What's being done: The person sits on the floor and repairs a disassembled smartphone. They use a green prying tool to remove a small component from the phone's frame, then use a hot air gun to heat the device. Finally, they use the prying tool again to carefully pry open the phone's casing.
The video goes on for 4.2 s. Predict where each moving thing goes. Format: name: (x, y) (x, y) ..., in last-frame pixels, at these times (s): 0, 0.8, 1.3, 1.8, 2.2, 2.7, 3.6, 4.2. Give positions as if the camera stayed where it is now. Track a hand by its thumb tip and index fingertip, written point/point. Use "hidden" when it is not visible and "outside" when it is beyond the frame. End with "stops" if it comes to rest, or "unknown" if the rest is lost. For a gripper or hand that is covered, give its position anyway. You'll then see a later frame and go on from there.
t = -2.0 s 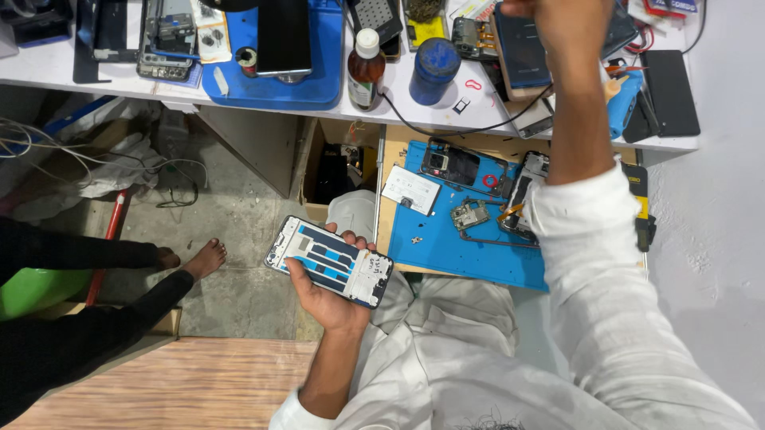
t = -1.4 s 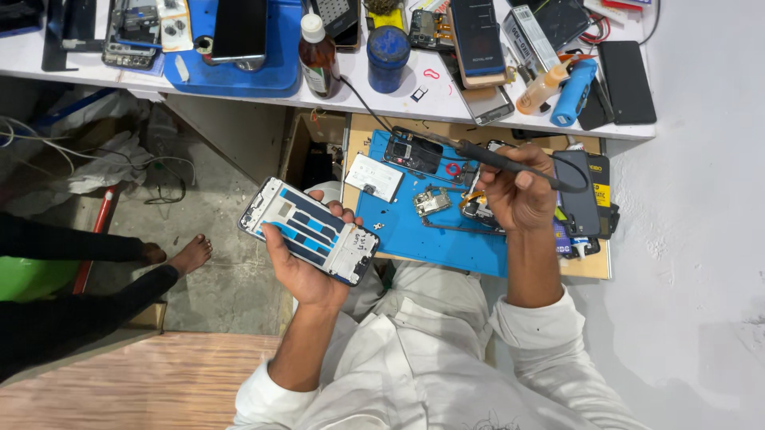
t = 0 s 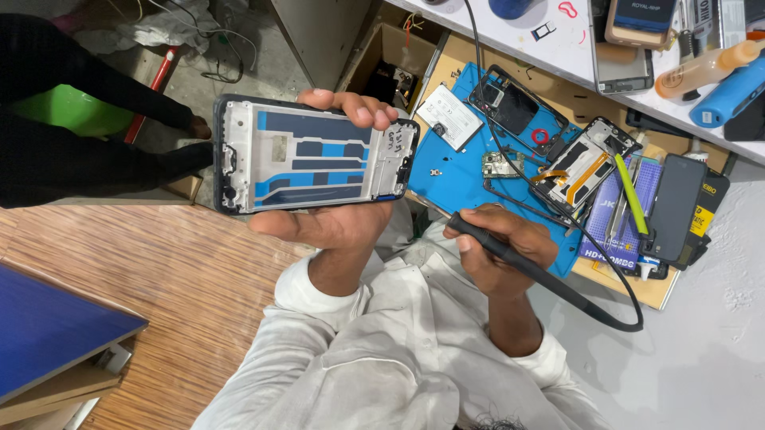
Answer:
smartphone frame with blue strips: (317, 155) (326, 169) (329, 171) (331, 171) (336, 170) (335, 164) (328, 155) (330, 153)
left hand: (249, 240)/(330, 119) (270, 259)/(347, 132) (273, 260)/(351, 135) (276, 259)/(354, 133) (281, 259)/(364, 131) (276, 254)/(363, 129) (267, 240)/(354, 121) (270, 239)/(359, 116)

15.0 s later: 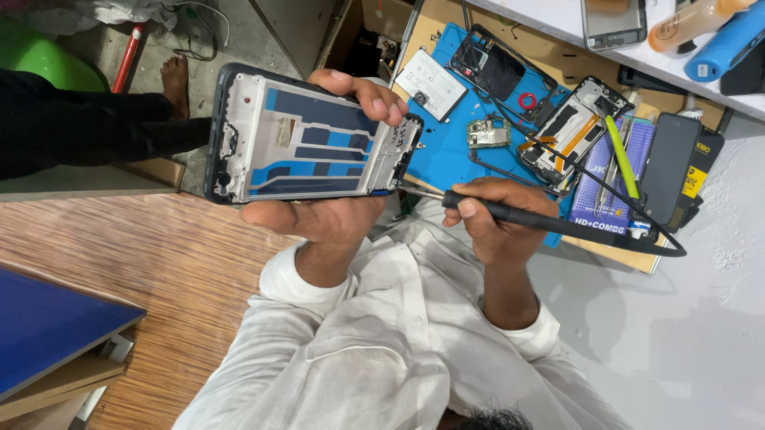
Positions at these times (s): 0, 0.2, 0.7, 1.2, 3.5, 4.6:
smartphone frame with blue strips: (313, 137) (314, 138) (314, 138) (316, 137) (258, 101) (223, 102)
left hand: (246, 231)/(343, 99) (246, 231)/(343, 99) (246, 231)/(345, 99) (246, 230)/(345, 99) (184, 144)/(246, 42) (166, 192)/(195, 25)
right hand: (464, 195)/(462, 187) (466, 195)/(464, 187) (462, 196)/(462, 187) (462, 196)/(463, 187) outside unknown

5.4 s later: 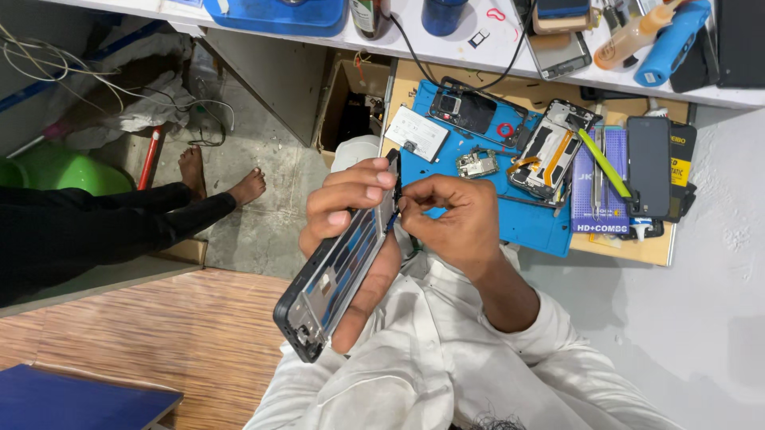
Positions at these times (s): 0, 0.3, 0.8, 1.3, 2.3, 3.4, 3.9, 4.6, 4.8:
smartphone frame with blue strips: (342, 259) (346, 262) (317, 192) (392, 191) (409, 189) (418, 172) stops
green prying tool: hidden hidden hidden (601, 137) (494, 210) (515, 207) (505, 217) stops
left hand: (336, 350)/(339, 214) (332, 348)/(345, 212) (274, 264)/(315, 155) (434, 217)/(393, 163) (447, 197)/(414, 163) (440, 178)/(429, 145) stops
right hand: (403, 206)/(404, 198) (417, 209)/(415, 207) (473, 204)/(471, 217) (575, 175)/(588, 169) (494, 209)/(492, 208) (465, 195)/(476, 201) stops

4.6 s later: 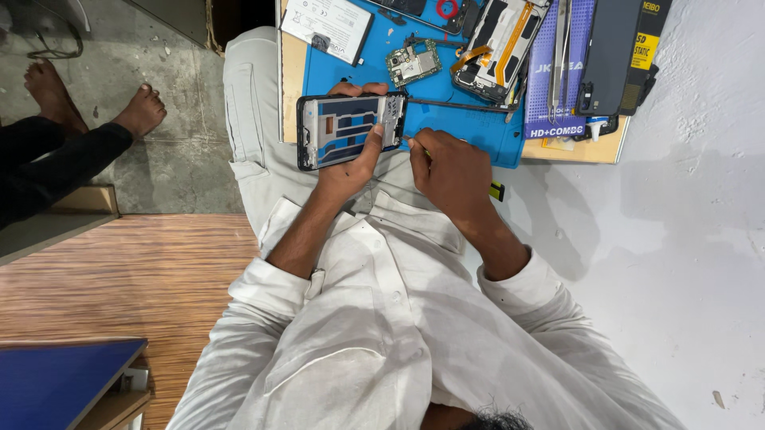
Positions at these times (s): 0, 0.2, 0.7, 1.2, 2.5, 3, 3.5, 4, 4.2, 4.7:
smartphone frame with blue strips: (350, 130) (351, 130) (347, 128) (350, 144) (330, 169) (344, 186) (367, 194) (337, 172) (334, 168) (345, 94)
green prying tool: (458, 167) (458, 168) (415, 151) (429, 206) (462, 187) (444, 180) (446, 233) (481, 184) (480, 181) (475, 149)
left hand: (380, 126)/(360, 91) (380, 126)/(361, 91) (377, 122)/(355, 87) (377, 129)/(355, 107) (379, 160)/(324, 135) (391, 169)/(360, 147) (395, 169)/(356, 174) (379, 160)/(320, 136) (379, 155)/(326, 129) (375, 99)/(350, 50)
right hand: (413, 140)/(417, 149) (411, 142)/(417, 149) (405, 140)/(410, 154) (403, 133)/(401, 157) (438, 168)/(443, 172) (433, 166)/(435, 169) (420, 154)/(409, 176) (458, 159)/(450, 162) (447, 170)/(445, 155) (412, 148)/(416, 130)

